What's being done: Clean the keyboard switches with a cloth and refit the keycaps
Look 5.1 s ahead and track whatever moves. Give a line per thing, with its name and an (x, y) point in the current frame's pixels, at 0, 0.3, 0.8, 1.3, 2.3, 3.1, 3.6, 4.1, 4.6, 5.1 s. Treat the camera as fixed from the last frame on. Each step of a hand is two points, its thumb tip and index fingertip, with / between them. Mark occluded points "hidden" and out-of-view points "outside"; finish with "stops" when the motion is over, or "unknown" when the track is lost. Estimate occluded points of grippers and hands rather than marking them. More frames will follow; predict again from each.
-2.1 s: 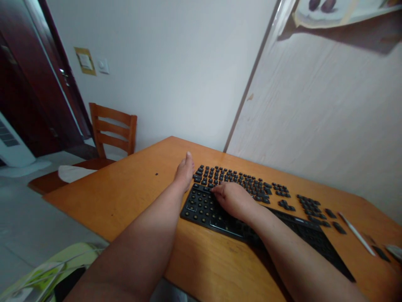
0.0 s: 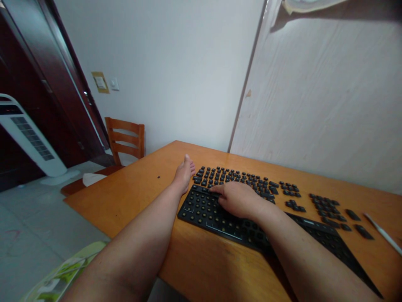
right hand: (222, 198)/(210, 191) (220, 199)/(211, 195) (217, 199)/(206, 190) (216, 198)/(206, 190) (219, 199)/(211, 194) (224, 192)/(214, 182) (231, 173)/(229, 167) (231, 169)/(230, 170) (220, 168)/(221, 167) (218, 171)/(219, 168)

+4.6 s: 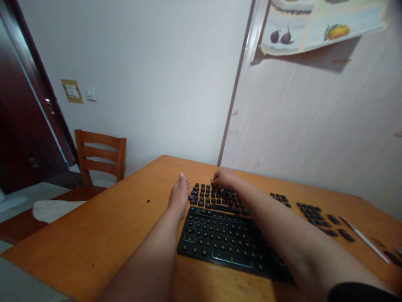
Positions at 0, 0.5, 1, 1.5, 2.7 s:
small black keycap: (213, 181) (211, 181) (212, 180) (221, 191) (220, 208)
right hand: (214, 183)/(214, 182) (212, 186)/(213, 183) (213, 182)/(214, 182) (222, 192)/(225, 196) (220, 208)/(224, 211)

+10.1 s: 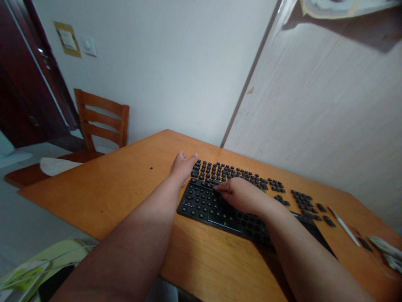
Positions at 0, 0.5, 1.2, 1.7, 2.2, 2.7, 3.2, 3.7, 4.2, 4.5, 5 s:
right hand: (224, 193)/(214, 195) (224, 195)/(213, 194) (224, 194)/(214, 195) (224, 194)/(213, 192) (224, 192)/(213, 190) (224, 188)/(215, 189) (239, 159)/(237, 162) (227, 161)/(224, 161) (218, 163)/(218, 162) stops

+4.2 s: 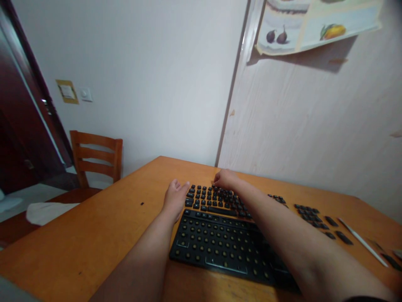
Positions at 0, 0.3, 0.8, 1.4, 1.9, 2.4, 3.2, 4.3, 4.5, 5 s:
small black keycap: (214, 184) (213, 184) (214, 185) (214, 184) (217, 185) (221, 206) (219, 216) stops
right hand: (215, 185)/(215, 184) (215, 185)/(215, 185) (213, 186)/(215, 185) (213, 185)/(216, 186) (219, 185)/(219, 188) (223, 207)/(224, 211) (222, 216)/(223, 220) stops

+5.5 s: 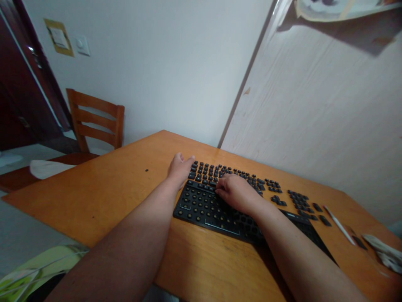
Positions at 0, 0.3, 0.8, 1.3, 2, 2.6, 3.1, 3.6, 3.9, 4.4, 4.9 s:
right hand: (219, 190)/(219, 194) (219, 190)/(220, 194) (219, 189)/(220, 194) (226, 188)/(223, 193) (223, 194)/(217, 198) (223, 195)/(218, 200) (225, 194)/(217, 197) (223, 194)/(217, 200) (221, 194)/(211, 194) (218, 195)/(208, 192) (216, 196)/(206, 189)

